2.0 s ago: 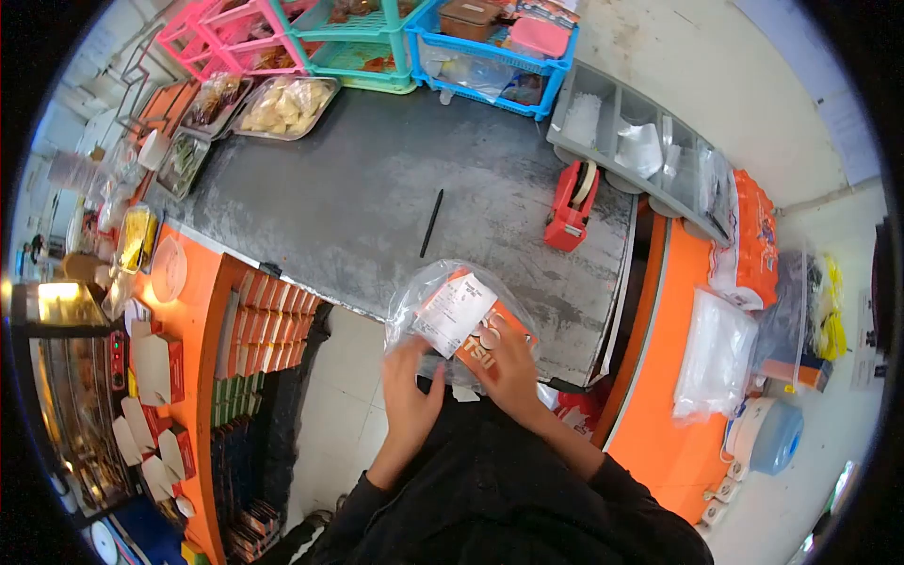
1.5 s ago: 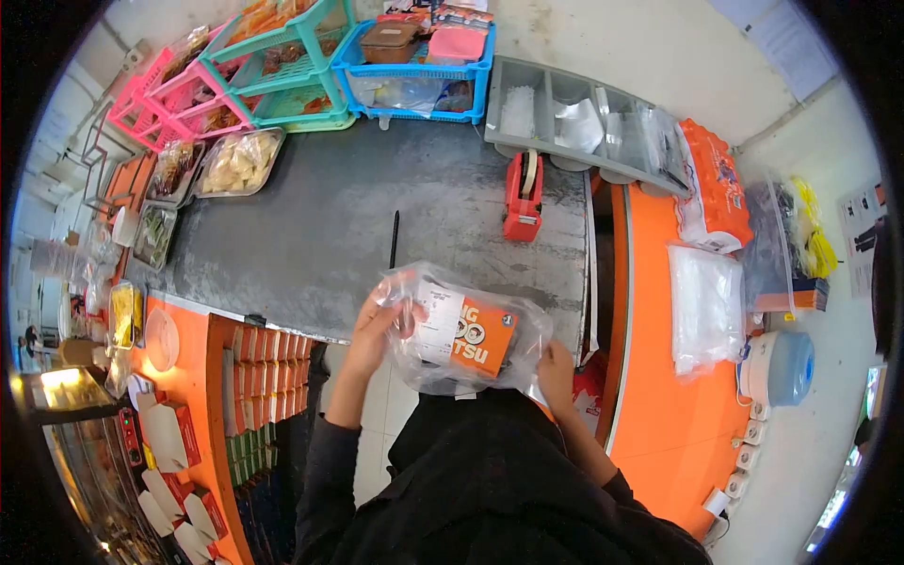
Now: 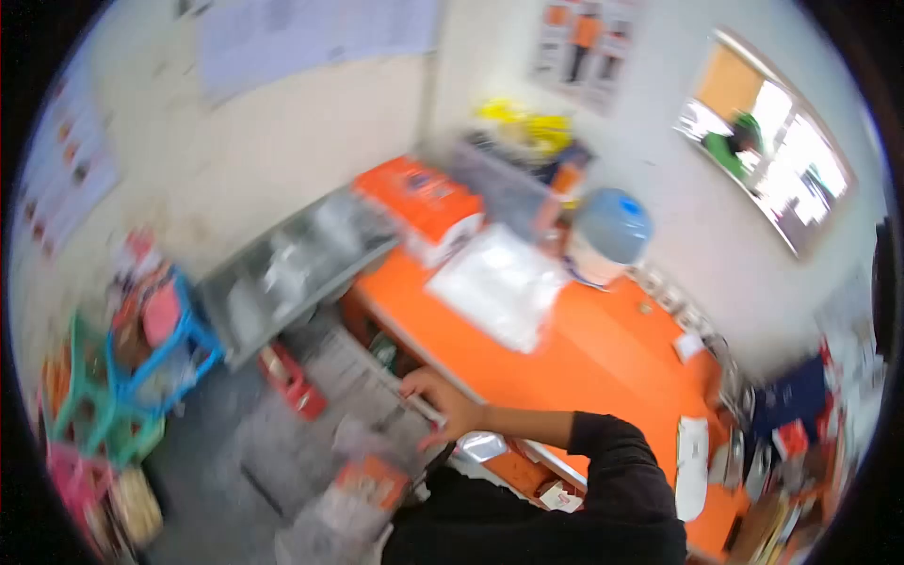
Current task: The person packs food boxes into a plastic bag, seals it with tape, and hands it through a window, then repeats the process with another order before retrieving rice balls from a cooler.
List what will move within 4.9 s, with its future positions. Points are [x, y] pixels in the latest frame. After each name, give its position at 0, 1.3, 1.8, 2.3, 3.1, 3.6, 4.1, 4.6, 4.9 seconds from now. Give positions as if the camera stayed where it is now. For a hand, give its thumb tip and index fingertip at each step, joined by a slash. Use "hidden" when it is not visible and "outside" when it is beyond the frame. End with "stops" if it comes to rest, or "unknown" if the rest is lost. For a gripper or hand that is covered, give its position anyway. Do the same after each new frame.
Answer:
orange food box in clear plastic bag: [356, 501] [343, 506] [327, 524] [339, 523] [359, 501] [350, 494] [353, 497] [344, 495] [290, 466]
left hand: [307, 560]/[280, 534] [390, 516]/[389, 487] [379, 529]/[379, 509] [355, 534]/[358, 515] [343, 486]/[338, 478] [360, 497]/[348, 485] [370, 508]/[351, 499] [348, 514]/[344, 497] [298, 486]/[289, 470]
right hand: [429, 453]/[398, 397] outside outside [321, 421]/[315, 414] [344, 473]/[314, 478] [223, 360]/[218, 357] [231, 300]/[232, 296] [297, 378]/[296, 378] [348, 469]/[341, 460]

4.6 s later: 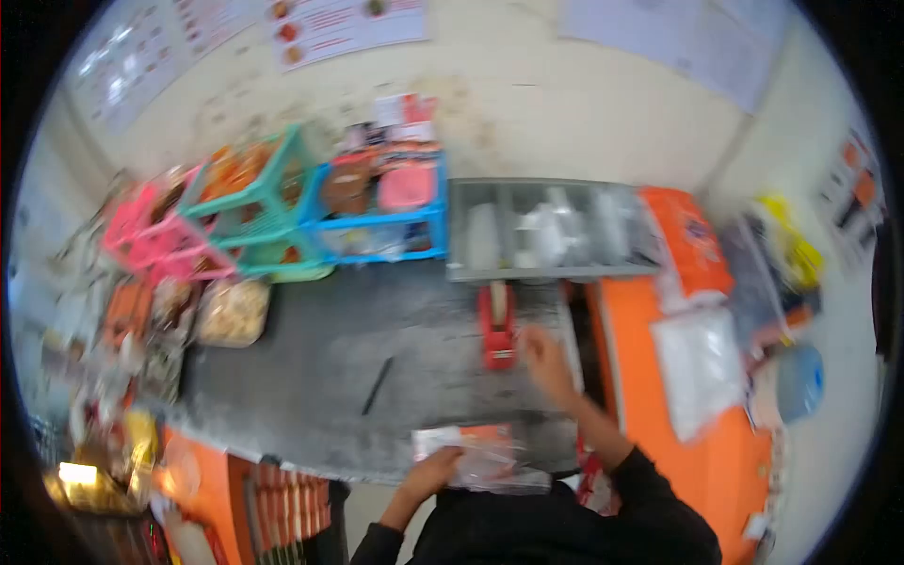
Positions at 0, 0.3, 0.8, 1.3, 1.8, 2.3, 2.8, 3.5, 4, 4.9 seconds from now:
orange food box in clear plastic bag: [466, 452] [444, 400] [446, 410] [443, 401] [449, 405] [451, 404] [443, 413] [447, 421] [460, 430] hidden
left hand: [454, 469]/[464, 454] [432, 418]/[438, 401] [434, 406]/[440, 397] [436, 418]/[432, 400] [430, 406]/[430, 394] [431, 408]/[430, 397] [435, 431]/[436, 418] [444, 447]/[446, 430] [413, 504]/[418, 490] outside
right hand: [524, 339]/[522, 337] [496, 438]/[495, 426] [481, 426]/[487, 422] [448, 417]/[454, 405] [453, 406]/[450, 407] [445, 410]/[446, 413] [456, 415]/[457, 415] [474, 431]/[465, 418] [484, 454]/[483, 434] [617, 473]/[636, 457]

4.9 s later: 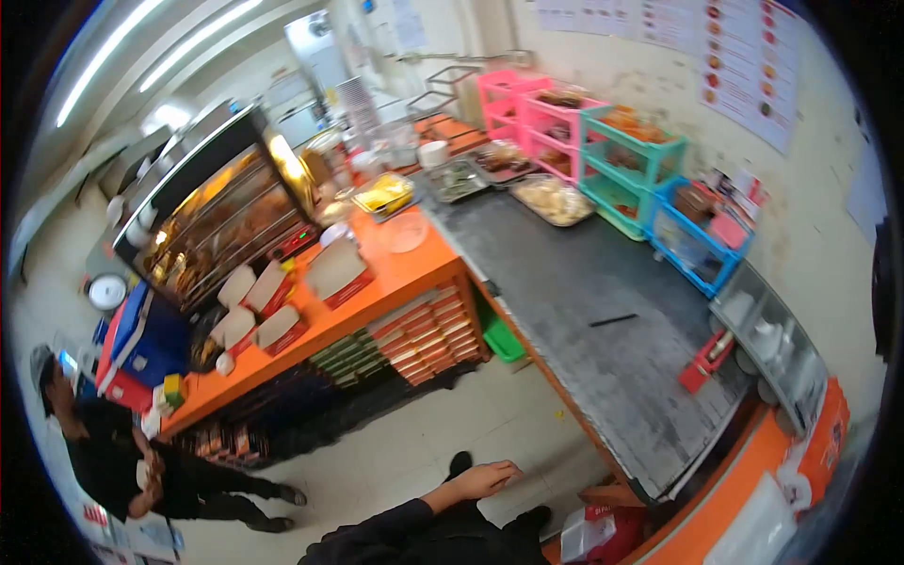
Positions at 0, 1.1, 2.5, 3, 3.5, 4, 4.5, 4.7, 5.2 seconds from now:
blue cooler lid: [127, 332] [127, 332] [135, 318] [140, 324] [140, 323] [142, 324] [124, 306] [118, 298] [120, 292]
white wrapped rice ball: [225, 363] [225, 363] [192, 334] [187, 339] [185, 348] [190, 346] [192, 343] [193, 342] [183, 347]
left hand: [506, 482]/[519, 477] [242, 404]/[242, 403] [121, 333]/[115, 339] [118, 338]/[117, 353] [116, 337]/[119, 351] [116, 337]/[120, 352] [94, 310]/[97, 312] [88, 296]/[89, 287] [94, 270]/[99, 264]
right hand: [669, 528]/[687, 532] [235, 336]/[231, 338] [186, 331]/[199, 324] [184, 337]/[195, 332] [183, 347]/[194, 343] [190, 347]/[200, 341] [192, 344]/[202, 339] [191, 341]/[205, 338] [185, 348]/[196, 343]

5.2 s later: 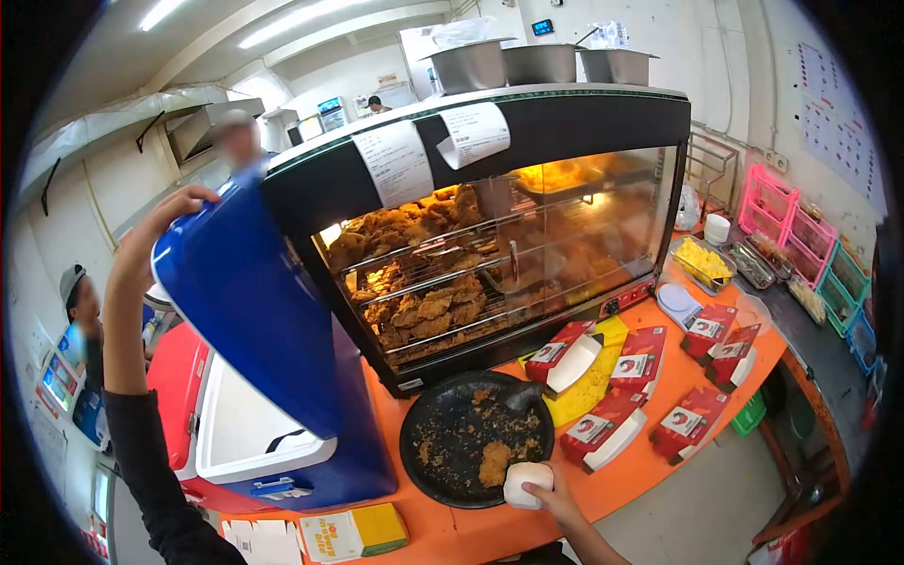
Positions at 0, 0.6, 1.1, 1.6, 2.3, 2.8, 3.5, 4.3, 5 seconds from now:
blue cooler lid: [251, 304] [355, 257] stops
white wrapped rice ball: [527, 484] [136, 423] [276, 360] [320, 373] [308, 373] stops
round yellowish wrapped rice ball: hidden hidden [322, 441] [322, 441] [299, 473] stops
yellowish rice ball in crumpled wrapper: hidden hidden [311, 376] [311, 376] [311, 376] [299, 386] [315, 460] stops
rice ball in red-printed wrapper: hidden hidden [335, 404] [335, 404] [335, 404] [335, 404] [335, 404] [328, 459] [329, 457]
left hand: [191, 206]/[216, 193] [228, 474]/[219, 457] [236, 472]/[235, 463] [223, 472]/[231, 460] [227, 472]/[229, 461] [230, 480]/[232, 465] [228, 473]/[232, 465] [231, 473]/[233, 464] [236, 477]/[238, 467]
right hand: [522, 485]/[533, 466] [179, 438]/[180, 391] [277, 359]/[300, 327] [327, 370]/[339, 358] [306, 457]/[303, 445] [301, 399]/[299, 384] [326, 437]/[322, 433] [331, 465]/[313, 454] [337, 465]/[313, 457]

